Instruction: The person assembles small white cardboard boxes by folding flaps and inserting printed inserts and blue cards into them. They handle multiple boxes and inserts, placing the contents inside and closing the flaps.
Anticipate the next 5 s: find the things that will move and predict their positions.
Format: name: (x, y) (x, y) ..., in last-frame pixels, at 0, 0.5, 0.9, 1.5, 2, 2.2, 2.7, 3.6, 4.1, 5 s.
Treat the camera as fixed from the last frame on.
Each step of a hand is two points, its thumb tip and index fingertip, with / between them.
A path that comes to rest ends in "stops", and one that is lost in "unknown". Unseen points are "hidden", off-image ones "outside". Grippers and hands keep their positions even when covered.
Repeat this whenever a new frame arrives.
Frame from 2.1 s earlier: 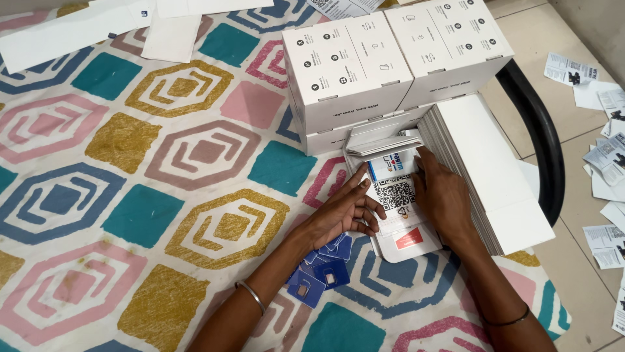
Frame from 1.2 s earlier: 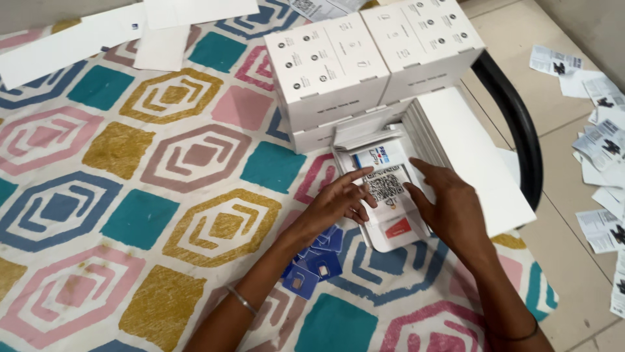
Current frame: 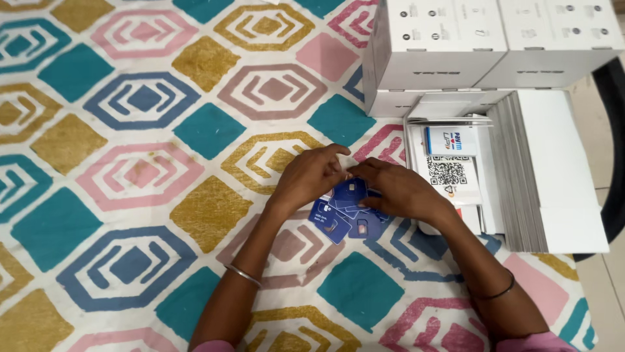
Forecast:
blue SIM card: (350, 193) (339, 189) (342, 187) (328, 149) (316, 140) (319, 141) (323, 143) (340, 164) hidden hidden
blue SIM card: hidden hidden hidden (335, 191) (335, 191) (333, 193) (339, 183) (345, 163) (323, 142) (335, 159)
blue SIM card: hidden hidden hidden hidden hidden hidden hidden (341, 193) (345, 199) (351, 161)
left hand: (345, 177)/(347, 155) (328, 154)/(334, 141) (330, 153)/(335, 141) (338, 164)/(345, 136) (319, 144)/(328, 126) (318, 145)/(328, 129) (320, 147)/(330, 134) (340, 172)/(355, 143) (319, 146)/(326, 131) (330, 158)/(350, 149)
right hand: (364, 208)/(352, 175) (353, 205)/(337, 178) (353, 214)/(332, 181) (352, 171)/(339, 161) (347, 219)/(328, 191) (350, 220)/(331, 192) (350, 207)/(335, 176) (352, 190)/(345, 152) (355, 211)/(343, 186) (357, 188)/(351, 141)

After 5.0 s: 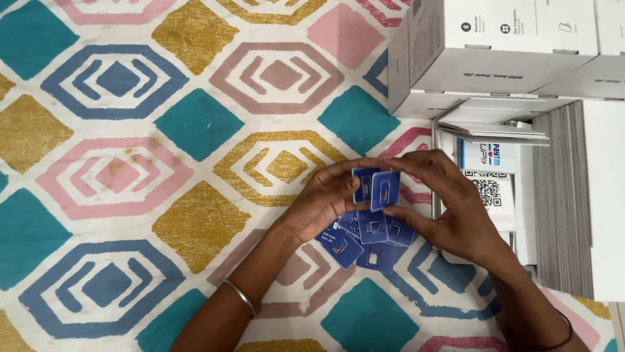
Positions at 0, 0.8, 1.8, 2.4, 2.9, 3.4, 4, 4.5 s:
blue SIM card: (385, 191) (377, 197) (416, 236) (587, 238) (556, 160) (543, 156) (517, 160) (517, 160)
blue SIM card: hidden hidden hidden hidden hidden hidden (416, 243) (381, 219)
left hand: (357, 181)/(378, 164) (373, 204)/(386, 158) (416, 256)/(429, 173) (543, 188)/(565, 178) (502, 179)/(499, 147) (500, 184)/(497, 152) (426, 197)/(441, 172) (376, 186)/(382, 164)
right hand: (388, 223)/(387, 165) (383, 225)/(373, 177) (444, 278)/(445, 219) (592, 294)/outside (545, 182)/(608, 159) (532, 174)/(599, 151) (437, 250)/(437, 206) (384, 246)/(376, 196)

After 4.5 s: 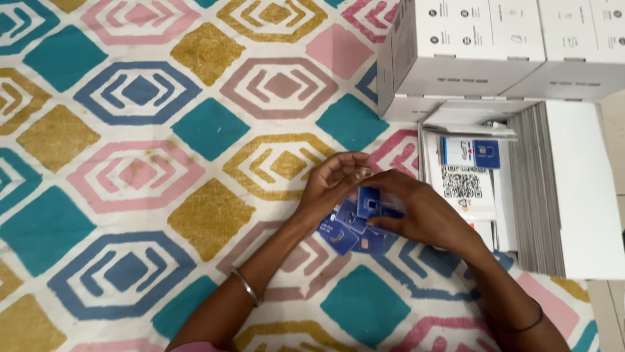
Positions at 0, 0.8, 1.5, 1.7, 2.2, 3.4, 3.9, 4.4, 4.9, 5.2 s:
blue SIM card: (368, 202) (365, 172) (375, 200) (376, 202) hidden hidden hidden hidden hidden hidden
blue SIM card: hidden (387, 218) (381, 205) (380, 207) (404, 199) (494, 153) (481, 151) stops
left hand: (362, 173)/(368, 156) (358, 179)/(365, 153) (368, 196)/(388, 188) (365, 195)/(390, 189) (391, 181)/(417, 189) (458, 147)/(469, 138) (459, 151)/(475, 138) (353, 173)/(359, 157) (358, 184)/(365, 166) (358, 195)/(363, 161)
right hand: (372, 225)/(363, 183) (391, 231)/(377, 192) (390, 217)/(376, 178) (390, 219)/(377, 182) (420, 219)/(415, 176) (485, 158)/(533, 129) (482, 162)/(530, 128) (382, 227)/(374, 189) (383, 214)/(366, 170) (369, 215)/(358, 166)

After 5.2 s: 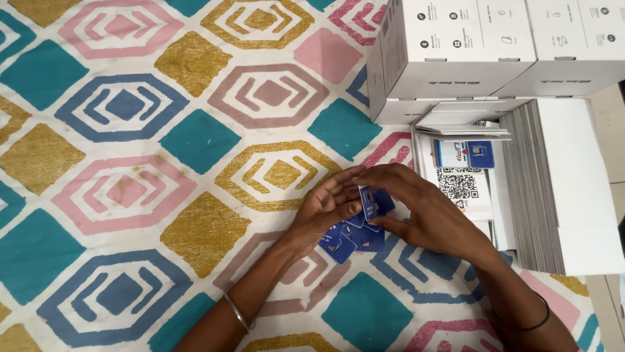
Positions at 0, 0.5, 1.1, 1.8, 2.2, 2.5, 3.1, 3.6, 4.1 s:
blue SIM card: (369, 202) (348, 205) (356, 201) (348, 182) (357, 202) hidden hidden hidden hidden
blue SIM card: hidden (376, 216) (376, 211) (377, 205) (369, 199) (367, 205) (448, 199) (517, 147) (499, 147)
left hand: (360, 208)/(362, 170) (360, 200)/(370, 178) (343, 198)/(362, 166) (343, 186)/(351, 162) (354, 202)/(363, 171) (357, 206)/(367, 172) (433, 193)/(451, 164) (466, 167)/(465, 144) (467, 172)/(468, 145)
right hand: (372, 229)/(359, 178) (380, 188)/(372, 175) (371, 220)/(356, 182) (385, 222)/(365, 189) (378, 219)/(362, 180) (376, 223)/(359, 186) (453, 230)/(460, 177) (513, 169)/(528, 147) (485, 162)/(511, 155)

